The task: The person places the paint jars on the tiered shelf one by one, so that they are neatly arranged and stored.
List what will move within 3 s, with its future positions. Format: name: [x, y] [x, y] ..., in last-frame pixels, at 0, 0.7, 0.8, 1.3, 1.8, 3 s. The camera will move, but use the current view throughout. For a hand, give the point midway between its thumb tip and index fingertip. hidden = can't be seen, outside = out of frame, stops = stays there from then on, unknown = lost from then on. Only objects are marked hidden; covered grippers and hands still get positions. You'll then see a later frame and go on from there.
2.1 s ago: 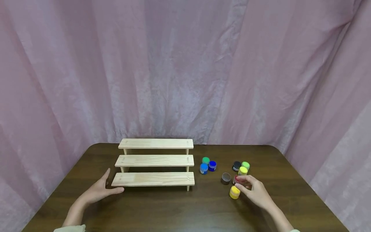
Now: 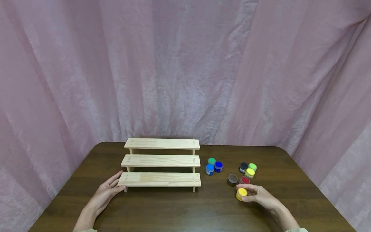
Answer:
golden yellow paint jar: [242, 194] [239, 190] [239, 188] [235, 178] [227, 168] [202, 145]
right hand: [236, 190] [235, 187] [235, 184] [230, 174] [223, 163] [199, 141]

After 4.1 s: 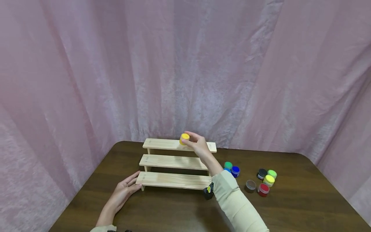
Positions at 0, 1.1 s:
golden yellow paint jar: [184, 139] [160, 139]
right hand: [181, 135] [156, 136]

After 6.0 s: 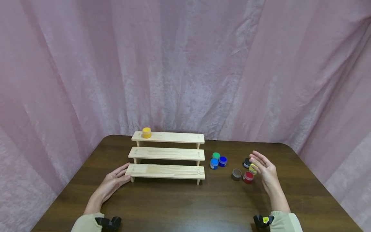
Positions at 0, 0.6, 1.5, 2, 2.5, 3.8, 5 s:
red paint jar: [248, 177] [248, 177] [248, 177] [248, 177] [248, 175] [238, 160] [206, 139]
right hand: [250, 154] [247, 163] [243, 172] [243, 174] [243, 173] [234, 157] [202, 136]

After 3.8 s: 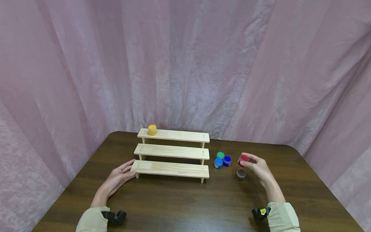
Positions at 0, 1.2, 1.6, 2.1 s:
red paint jar: [243, 160] [211, 138] [195, 134] [183, 131]
right hand: [238, 157] [207, 135] [191, 131] [179, 129]

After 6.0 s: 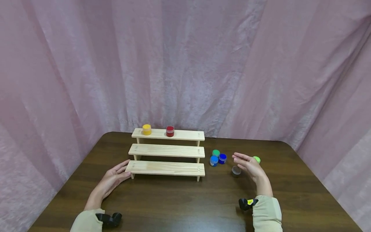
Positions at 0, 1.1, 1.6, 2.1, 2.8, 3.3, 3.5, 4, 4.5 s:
brown paint jar: [237, 171] [236, 171] [236, 171] [236, 169] [234, 160] [228, 149] [225, 144] [214, 136] [200, 132]
right hand: [233, 155] [230, 167] [231, 169] [230, 168] [229, 157] [223, 146] [220, 142] [209, 134] [196, 130]

